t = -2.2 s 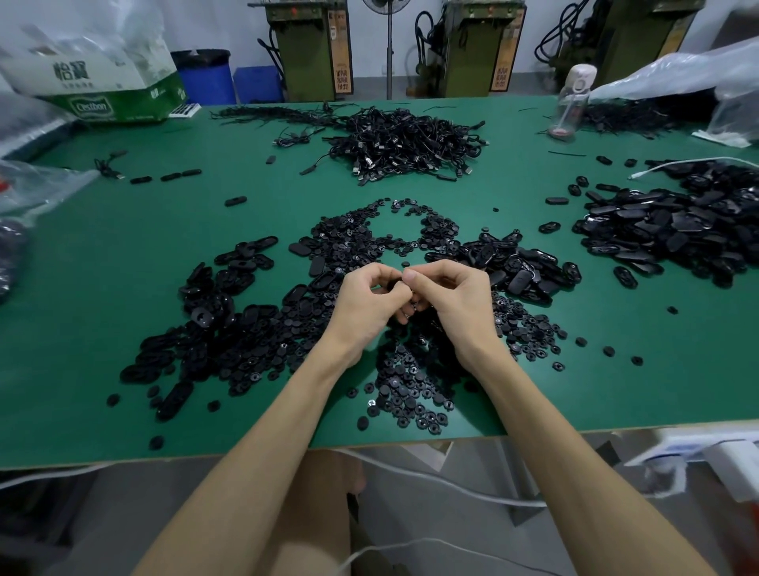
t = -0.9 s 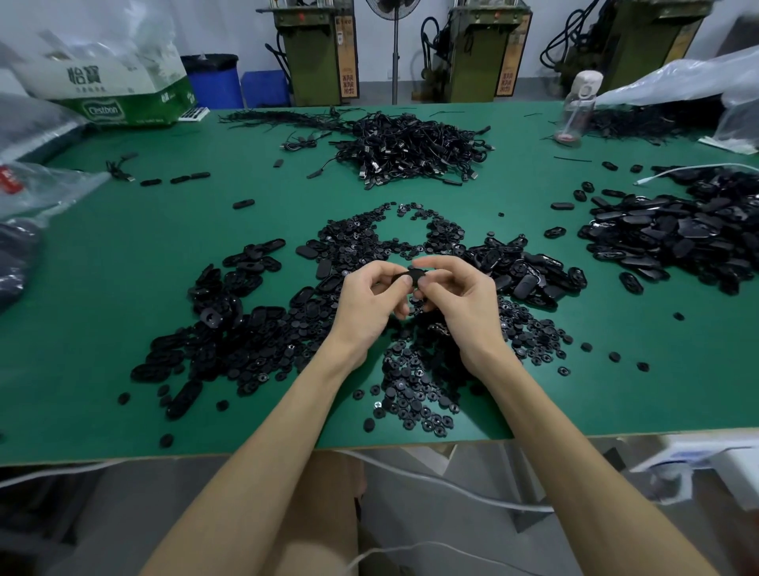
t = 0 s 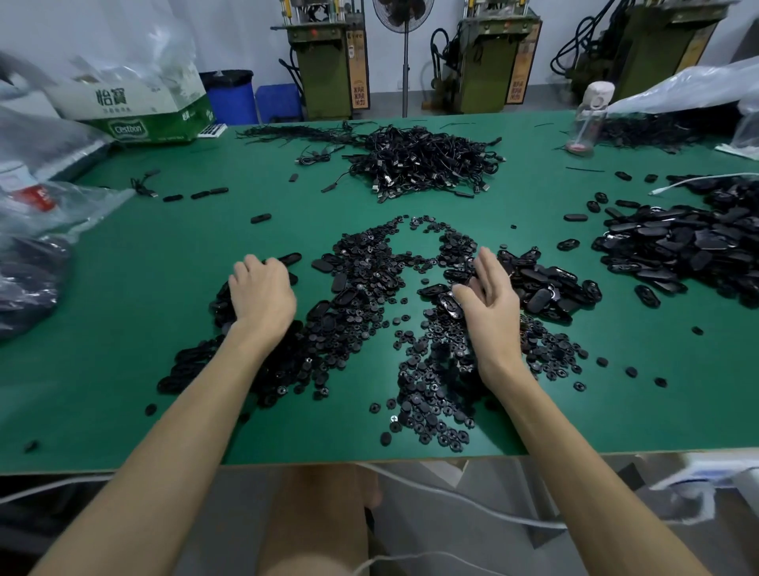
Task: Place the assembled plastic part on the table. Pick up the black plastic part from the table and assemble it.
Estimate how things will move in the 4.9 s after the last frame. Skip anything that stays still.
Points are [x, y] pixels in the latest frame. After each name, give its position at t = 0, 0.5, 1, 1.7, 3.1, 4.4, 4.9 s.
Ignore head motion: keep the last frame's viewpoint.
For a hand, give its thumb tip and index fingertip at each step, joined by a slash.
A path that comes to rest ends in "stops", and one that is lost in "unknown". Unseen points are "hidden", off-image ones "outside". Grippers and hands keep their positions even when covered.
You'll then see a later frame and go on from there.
black oval plastic shell: hidden hidden [310, 273] [415, 284] [416, 288] [423, 293] [426, 294]
left hand: [272, 287]/[272, 284] [246, 291]/[261, 289] [297, 263]/[315, 261] [413, 292]/[412, 277] [408, 293]/[409, 280] [423, 305]/[420, 288] [424, 308]/[422, 292]
right hand: [455, 287]/[481, 246] [400, 318]/[403, 299] [396, 324]/[406, 323] [442, 290]/[427, 290] [436, 291]/[433, 286] [440, 293]/[434, 291] [438, 295]/[436, 294]

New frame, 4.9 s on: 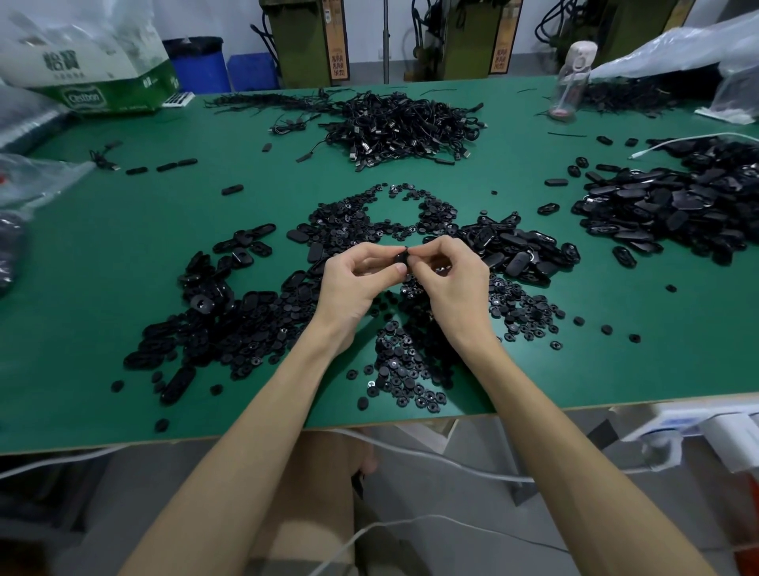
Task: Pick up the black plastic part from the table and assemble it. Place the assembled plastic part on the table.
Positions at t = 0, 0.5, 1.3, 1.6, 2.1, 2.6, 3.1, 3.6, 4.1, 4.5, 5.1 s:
black oval plastic shell: [402, 258] [402, 256] [397, 261] [395, 264] [401, 255] [399, 257] [469, 242] [498, 243] stops
black oval plastic shell: hidden hidden hidden hidden hidden hidden hidden hidden hidden [262, 233] [376, 276]
left hand: [401, 274]/[399, 257] [400, 267]/[396, 258] [394, 273]/[400, 261] [394, 274]/[400, 264] [395, 265]/[399, 254] [394, 265]/[397, 256] [367, 234]/[385, 240] [270, 231]/[269, 236] [251, 259]/[244, 243] [267, 245]/[272, 240] [375, 278]/[370, 260]
right hand: [415, 259]/[413, 258] [404, 263]/[417, 256] [405, 265]/[407, 264] [402, 270]/[405, 268] [411, 258]/[411, 254] [411, 262]/[408, 251] [452, 248]/[459, 221] [431, 255]/[443, 221] [372, 290]/[374, 275] [373, 292]/[380, 288] [393, 271]/[384, 269]

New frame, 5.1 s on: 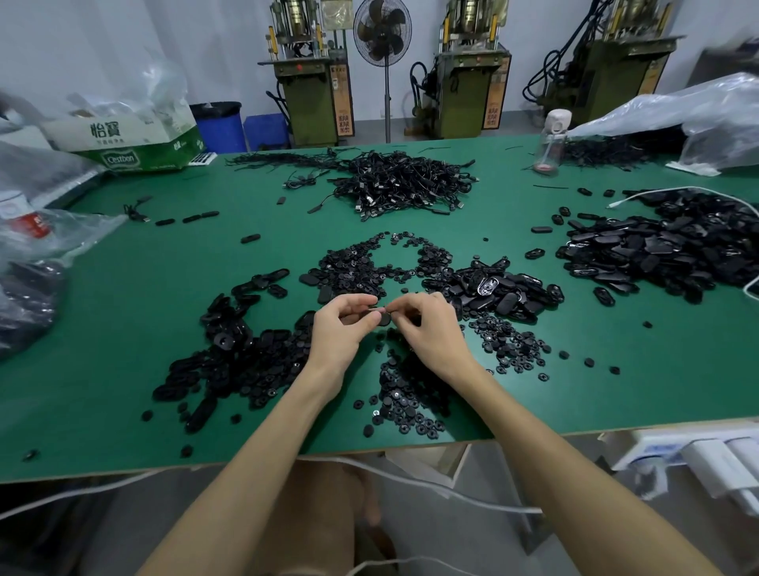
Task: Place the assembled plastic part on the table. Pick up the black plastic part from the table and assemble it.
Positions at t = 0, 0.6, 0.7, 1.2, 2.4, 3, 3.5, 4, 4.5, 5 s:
left hand: [379, 316]/[375, 301] [387, 316]/[384, 298] [388, 312]/[384, 299] [392, 315]/[383, 299] [391, 316]/[388, 302] [375, 310]/[373, 301] [389, 318]/[388, 309] stops
right hand: [395, 310]/[387, 309] [404, 300]/[403, 296] [406, 299]/[406, 294] [405, 300]/[406, 297] [397, 310]/[397, 307] [396, 311]/[381, 296] [397, 309]/[396, 305] [390, 319]/[391, 316] [396, 311]/[397, 308] [395, 315]/[396, 310]

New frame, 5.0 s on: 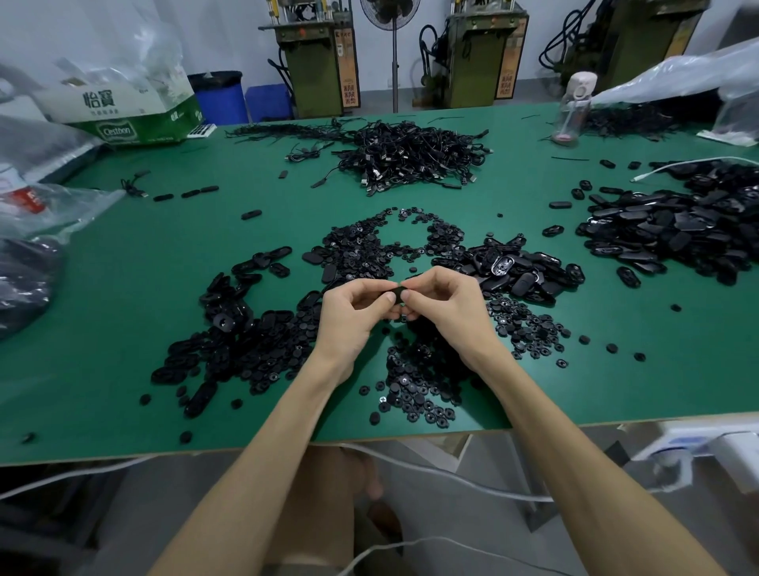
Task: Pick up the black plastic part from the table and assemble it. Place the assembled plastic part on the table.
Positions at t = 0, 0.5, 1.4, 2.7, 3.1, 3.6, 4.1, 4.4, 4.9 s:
black oval plastic shell: [397, 293] [451, 260] hidden hidden hidden hidden hidden hidden hidden
black oval plastic shell: hidden hidden hidden [266, 279] [352, 284] [393, 285] stops
left hand: [391, 298]/[394, 289] [360, 258]/[375, 269] [240, 300]/[228, 302] [282, 284]/[269, 274] [364, 286]/[362, 281] [392, 295]/[399, 280] [392, 295]/[394, 286] stops
right hand: [403, 296]/[404, 291] [472, 267]/[465, 251] [388, 304]/[389, 278] [381, 317]/[388, 317] [402, 291]/[405, 293] [416, 294]/[412, 281] [416, 287]/[410, 280] [411, 288]/[412, 281] [414, 289]/[417, 282]

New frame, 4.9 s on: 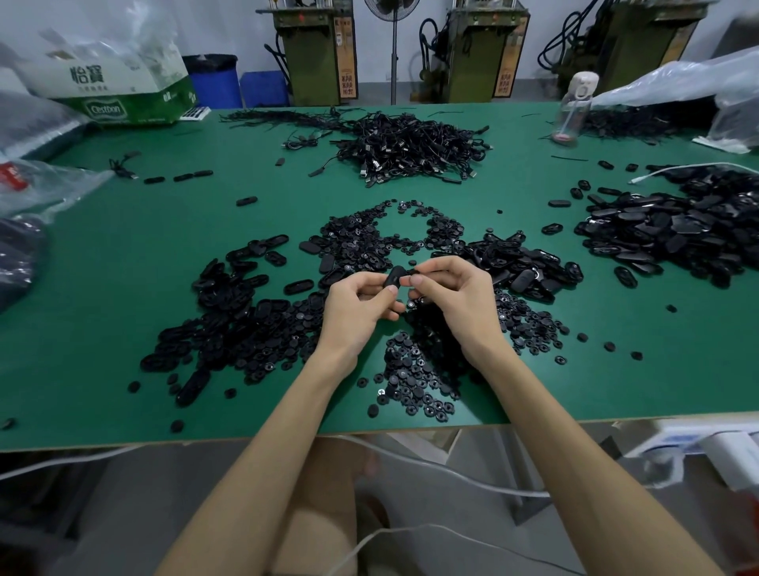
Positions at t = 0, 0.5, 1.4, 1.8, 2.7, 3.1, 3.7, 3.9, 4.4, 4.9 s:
black oval plastic shell: [394, 278] [396, 280] [402, 273] [402, 280] [403, 282] [398, 284] [403, 280] [393, 282] [499, 251] hidden
left hand: [393, 290]/[396, 283] [395, 290]/[396, 281] [400, 287]/[398, 278] [402, 293]/[402, 286] [400, 287]/[402, 285] [395, 291]/[399, 291] [398, 286]/[402, 285] [393, 285]/[398, 285] [385, 281]/[395, 273] [273, 257]/[291, 244]
right hand: [415, 281]/[418, 275] [416, 279]/[417, 272] [412, 280]/[416, 275] [411, 285]/[410, 281] [412, 278]/[411, 274] [406, 283]/[406, 278] [413, 280]/[411, 270] [415, 288]/[399, 284] [476, 265]/[505, 240] [436, 272]/[429, 257]

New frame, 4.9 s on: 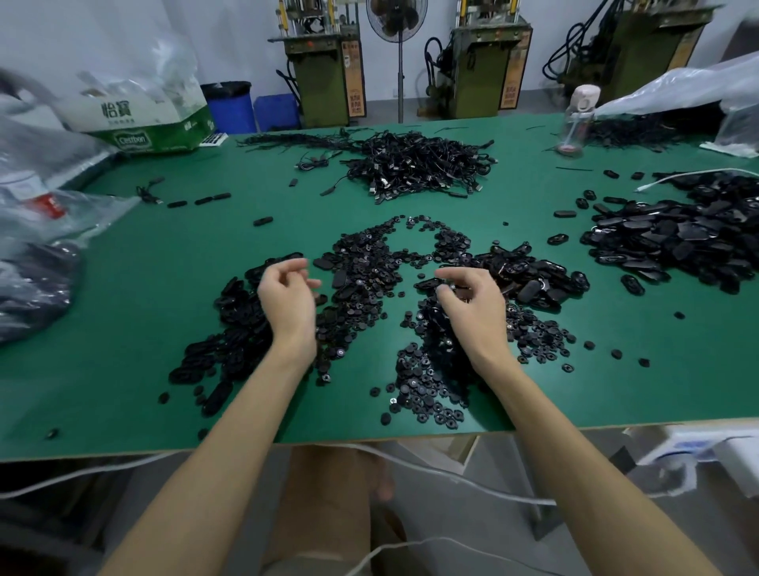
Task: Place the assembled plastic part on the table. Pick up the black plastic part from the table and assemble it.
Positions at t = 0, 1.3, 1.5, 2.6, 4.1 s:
left hand: [289, 275]/[305, 262] [401, 305]/[404, 285] [403, 308]/[406, 291] [402, 309]/[409, 292] [397, 293]/[397, 288]
right hand: [443, 285]/[436, 270] [429, 284]/[430, 291] [429, 286]/[430, 285] [426, 294]/[415, 288] [422, 290]/[423, 285]

